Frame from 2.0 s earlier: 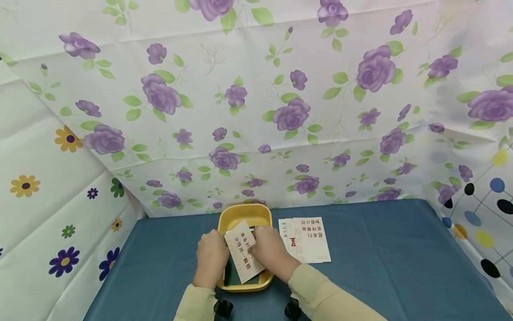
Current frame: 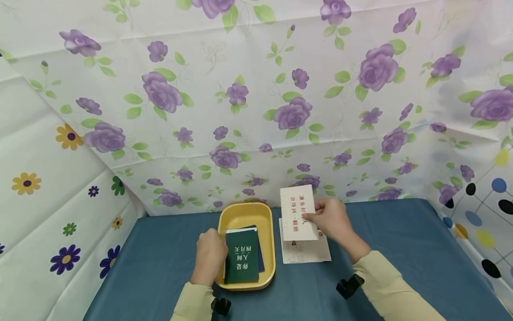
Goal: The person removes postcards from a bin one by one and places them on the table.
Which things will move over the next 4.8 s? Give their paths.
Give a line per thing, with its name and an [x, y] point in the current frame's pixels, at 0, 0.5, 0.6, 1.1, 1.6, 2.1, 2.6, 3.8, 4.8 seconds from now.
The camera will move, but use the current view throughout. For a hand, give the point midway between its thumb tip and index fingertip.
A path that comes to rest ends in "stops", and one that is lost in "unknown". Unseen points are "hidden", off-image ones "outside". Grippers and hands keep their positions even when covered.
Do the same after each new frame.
cream postcard with red characters: [298, 213] [322, 227] [325, 229] [323, 234] [322, 236] [323, 237] stops
right hand: [302, 214] [327, 229] [328, 231] [326, 236] [326, 236] [325, 238] [325, 239] [258, 221] [242, 254]

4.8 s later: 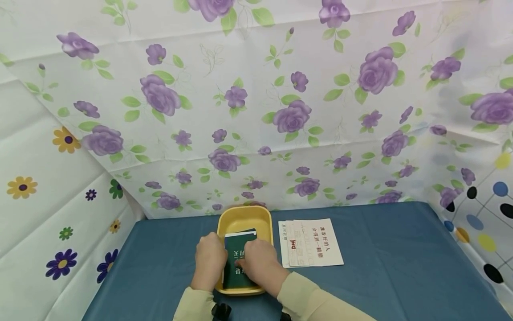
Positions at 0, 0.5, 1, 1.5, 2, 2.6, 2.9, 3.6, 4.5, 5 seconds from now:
green postcard with white characters: [238, 260] [239, 260] [240, 260] [240, 259] [241, 258] [242, 250] [248, 241] [290, 215] [336, 235] [334, 240]
right hand: [240, 258] [241, 262] [245, 256] [245, 253] [245, 248] [249, 242] [256, 233] [295, 210] [343, 229] [340, 233]

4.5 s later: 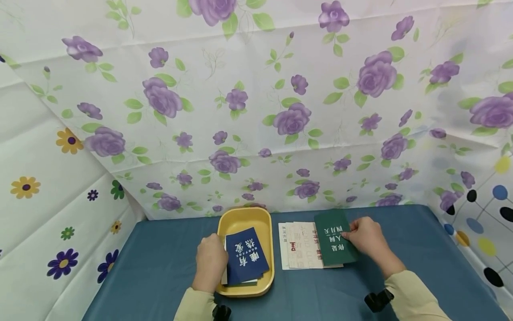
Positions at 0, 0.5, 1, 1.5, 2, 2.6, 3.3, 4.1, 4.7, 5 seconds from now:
green postcard with white characters: [335, 237] [334, 242] stops
right hand: [343, 231] [340, 235] [338, 239] [337, 240] [337, 241] [335, 237] [297, 223] [250, 238] [244, 246] [243, 253]

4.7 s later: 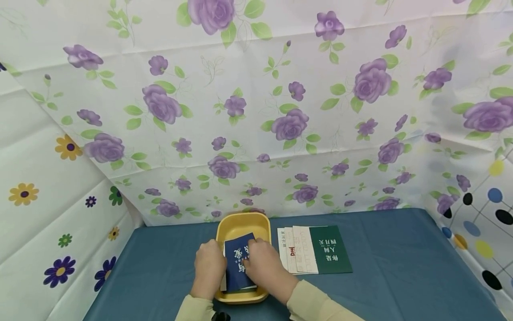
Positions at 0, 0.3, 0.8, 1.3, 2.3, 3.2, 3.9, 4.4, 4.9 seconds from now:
blue postcard with bold characters and small subtitle: [241, 260] [240, 261] [240, 262] [239, 262] [249, 241] [293, 221] [335, 228] [342, 242] [342, 245]
right hand: [244, 251] [242, 259] [246, 264] [247, 259] [257, 235] [301, 218] [341, 226] [347, 240] [346, 244]

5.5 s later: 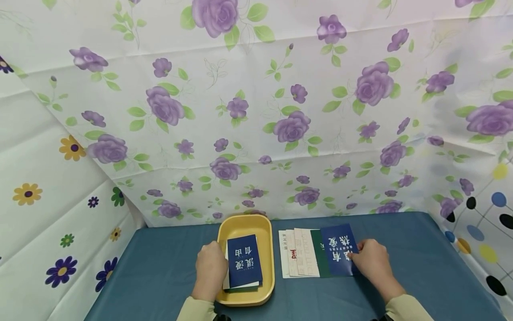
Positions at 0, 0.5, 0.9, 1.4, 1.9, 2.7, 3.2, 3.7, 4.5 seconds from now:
right hand: [347, 251] [347, 252] [347, 253] [346, 252] [315, 226] [253, 239] [245, 252] [241, 260] [243, 265]

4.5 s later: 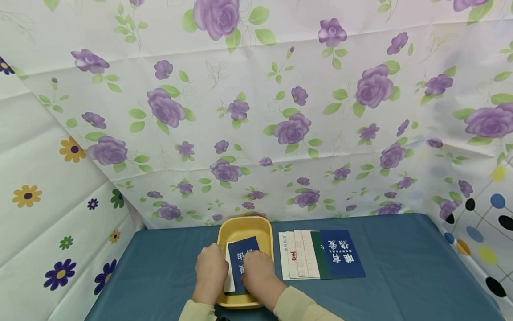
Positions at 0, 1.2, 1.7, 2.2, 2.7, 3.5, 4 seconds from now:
blue postcard with four white characters: [243, 262] [240, 263] [240, 261] [257, 243] [304, 228] [351, 240] [353, 249]
right hand: [243, 267] [247, 257] [248, 251] [266, 235] [313, 224] [359, 237] [360, 245]

